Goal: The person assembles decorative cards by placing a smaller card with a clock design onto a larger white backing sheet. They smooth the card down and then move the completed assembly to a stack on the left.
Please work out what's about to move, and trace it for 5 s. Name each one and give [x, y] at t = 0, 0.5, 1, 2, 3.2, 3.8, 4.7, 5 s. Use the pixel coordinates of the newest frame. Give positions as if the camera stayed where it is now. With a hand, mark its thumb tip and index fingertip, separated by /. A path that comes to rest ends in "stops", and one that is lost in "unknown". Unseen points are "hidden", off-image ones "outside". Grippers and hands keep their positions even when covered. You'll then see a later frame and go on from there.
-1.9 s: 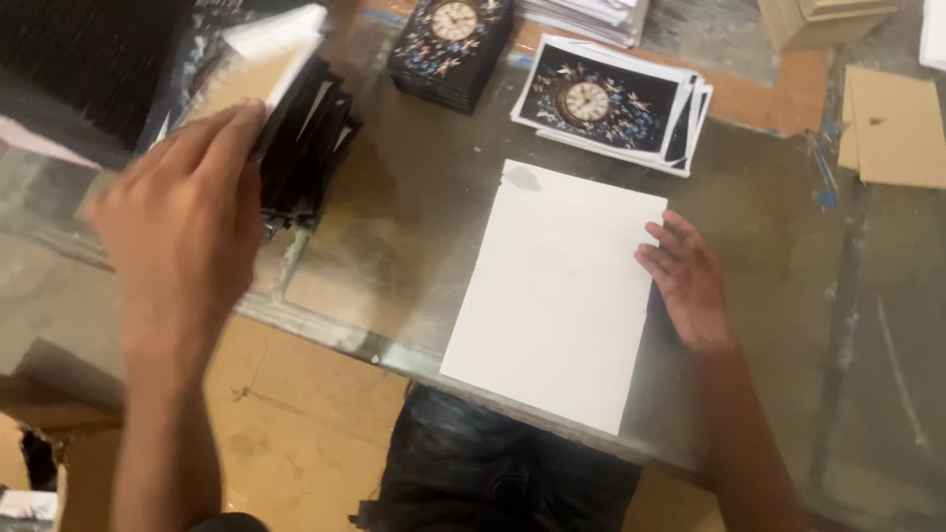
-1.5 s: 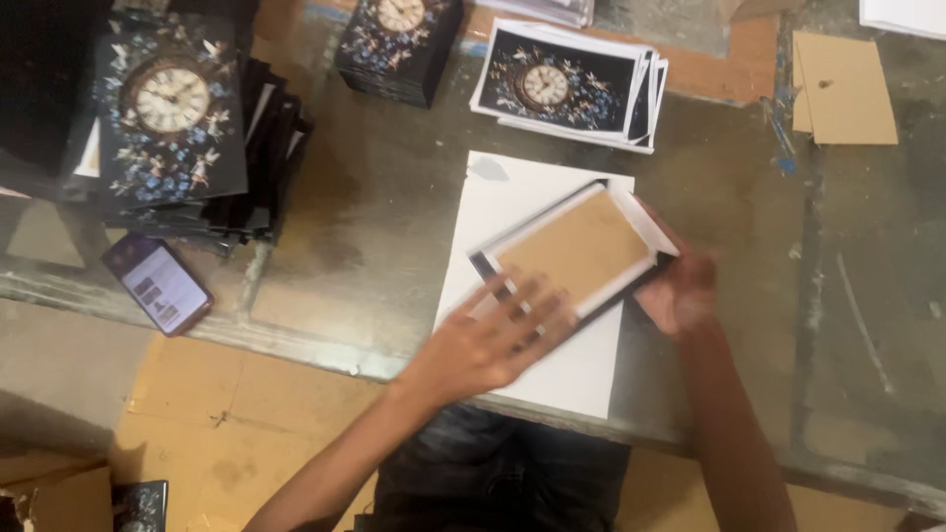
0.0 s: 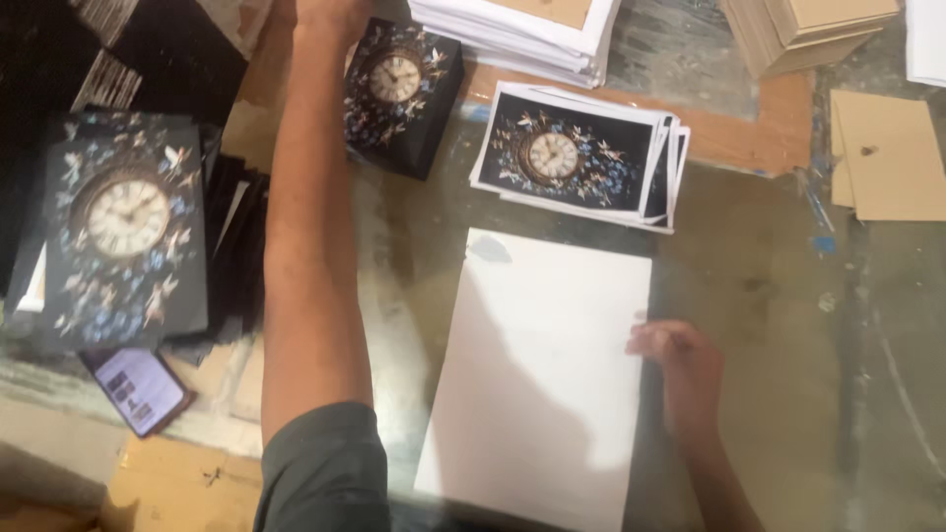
black clock-print card with brown cardboard back: hidden hidden hidden [543, 433] [549, 417] [528, 431] [527, 423] [530, 434]
right hand: [662, 333]/[643, 335] [653, 328]/[634, 327] [660, 331]/[635, 329] [579, 399]/[582, 358] [564, 401]/[563, 356] [542, 417]/[570, 388] [541, 412]/[623, 359] [528, 502]/[571, 388]

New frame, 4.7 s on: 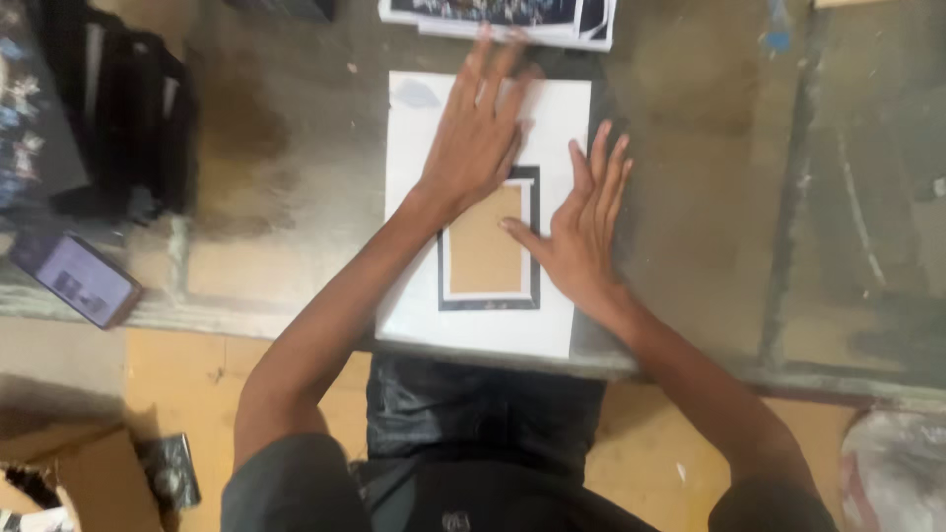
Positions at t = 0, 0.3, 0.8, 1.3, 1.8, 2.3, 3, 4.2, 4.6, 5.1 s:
black clock-print card with brown cardboard back: [488, 239] [500, 248] [489, 218] outside outside stops
black clock-print card with brown cardboard back: [488, 10] [488, 10] [488, 10] [488, 10] [488, 10] [488, 10] [488, 10] [488, 10] [488, 10] outside
left hand: [524, 137]/[532, 81] [509, 144]/[504, 126] [478, 151]/[446, 149] outside [628, 298]/[642, 191] [606, 106]/[629, 24] [606, 36]/[594, 2] [574, 24]/[574, 24] [568, 40]/[576, 16] [563, 36]/[567, 30]
right hand: [503, 233]/[578, 157] [496, 315]/[526, 194] [497, 285]/[528, 186] [517, 225]/[563, 150] [589, 170]/[503, 122] [605, 148]/[533, 143] [683, 91]/[691, 63] [679, 73]/[681, 51] [620, 62]/[634, 30] [589, 61]/[590, 30]

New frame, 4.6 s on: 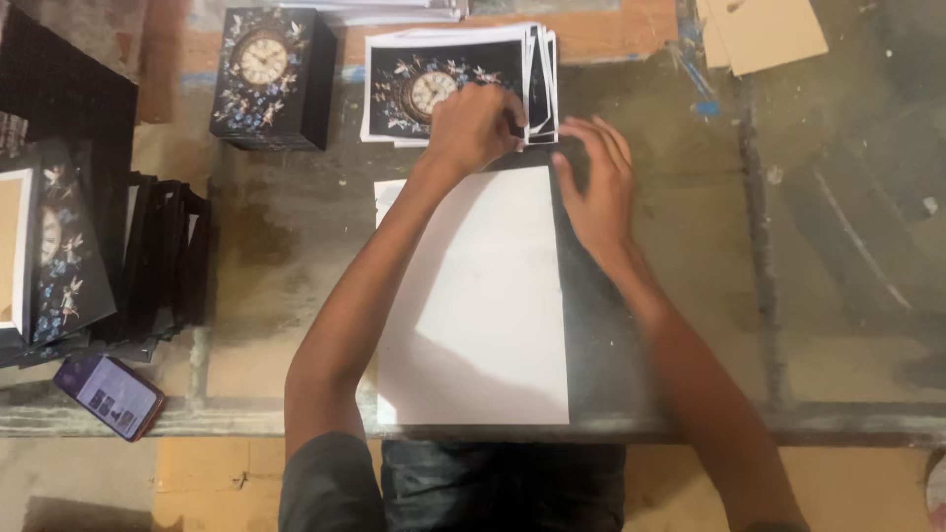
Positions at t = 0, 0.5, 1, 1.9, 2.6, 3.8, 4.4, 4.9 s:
black clock-print card with brown cardboard back: [445, 89] [442, 86] [451, 76] [505, 65] [488, 396] [473, 305] stops
left hand: [516, 142]/[519, 123] [511, 140]/[514, 135] [511, 105]/[510, 106] [386, 18]/[397, 13] [453, 398]/[501, 328] [446, 298]/[467, 275] [501, 335]/[465, 260] [480, 340]/[450, 262]
right hand: [560, 156]/[564, 129] [539, 155]/[534, 131] [531, 162]/[530, 130] [549, 154]/[573, 94] [515, 378]/[509, 336] [489, 308]/[482, 270] [497, 324]/[534, 252] [478, 332]/[486, 263]

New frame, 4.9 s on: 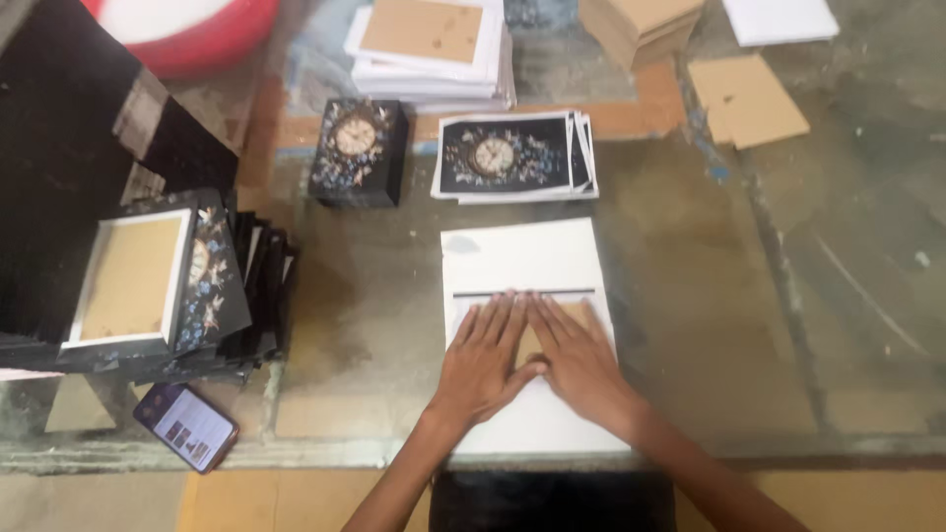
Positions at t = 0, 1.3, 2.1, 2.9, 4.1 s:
black clock-print card with brown cardboard back: [529, 337] [530, 398] [527, 322] [523, 329] [522, 347]
left hand: [537, 364]/[506, 297] [515, 375]/[546, 316] [487, 324]/[515, 281] [497, 328]/[511, 308] [520, 314]/[501, 323]
right hand: [530, 361]/[538, 297] [550, 393]/[549, 370] [576, 298]/[555, 281] [536, 336]/[530, 298] [541, 383]/[590, 292]

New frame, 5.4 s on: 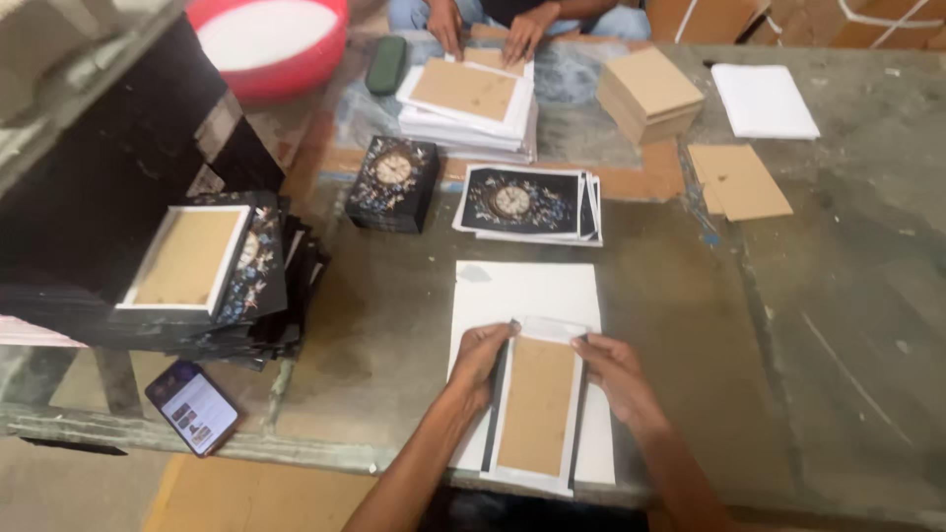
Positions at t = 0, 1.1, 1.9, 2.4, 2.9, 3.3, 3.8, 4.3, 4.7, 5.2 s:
black clock-print card with brown cardboard back: [537, 405] [532, 397] [532, 392] [531, 393] [536, 393] [598, 338] [547, 412] [542, 416] [543, 411] [540, 402]
left hand: [515, 327]/[525, 334] [500, 351]/[509, 328] [538, 293]/[566, 263] [595, 302]/[616, 282] [566, 337]/[554, 318] [527, 350]/[531, 349] [502, 346]/[521, 372] [506, 341]/[527, 351] [517, 344]/[531, 350] [512, 339]/[518, 355]
right hand: [580, 343]/[574, 340] [564, 358]/[561, 347] [543, 387]/[539, 351] [540, 378]/[597, 308] [532, 438]/[588, 347] [621, 363]/[639, 325] [608, 354]/[592, 363] [588, 353]/[576, 352] [578, 352]/[572, 351] [583, 360]/[569, 340]

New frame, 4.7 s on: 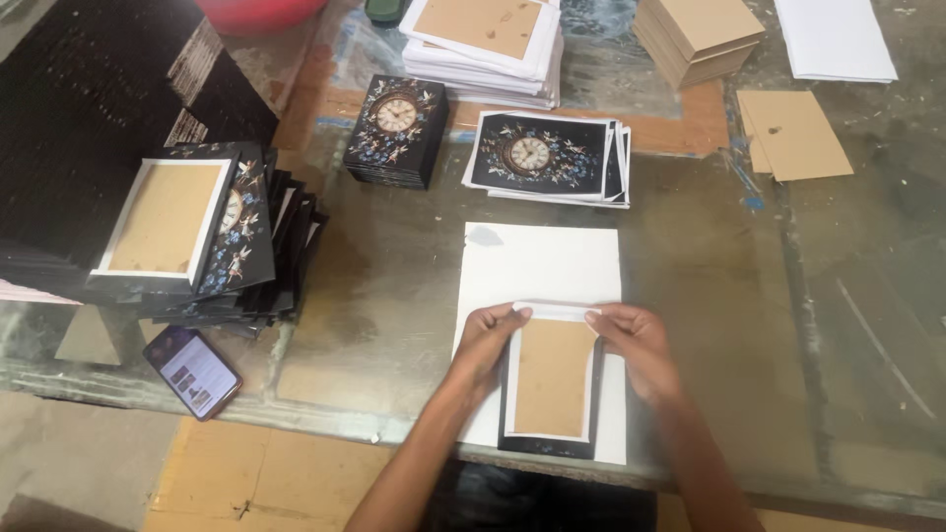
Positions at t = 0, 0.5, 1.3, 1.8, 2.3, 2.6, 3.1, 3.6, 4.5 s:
black clock-print card with brown cardboard back: [551, 378] [549, 369] [550, 364] [545, 373] [545, 372] [545, 369] [532, 380] [532, 389] [534, 380]
left hand: [526, 310]/[540, 316] [521, 304]/[527, 321] [519, 308]/[523, 305] [520, 334]/[527, 290] [525, 343]/[535, 328] [528, 229]/[527, 202] [571, 260]/[581, 233] [573, 263]/[587, 229] [575, 277]/[565, 252]
right hand: [591, 318]/[584, 316] [596, 327]/[581, 306] [585, 318]/[579, 305] [579, 320]/[575, 313] [558, 360]/[550, 310] [559, 355]/[551, 315] [545, 376]/[599, 301] [542, 372]/[625, 290] [539, 432]/[597, 328]

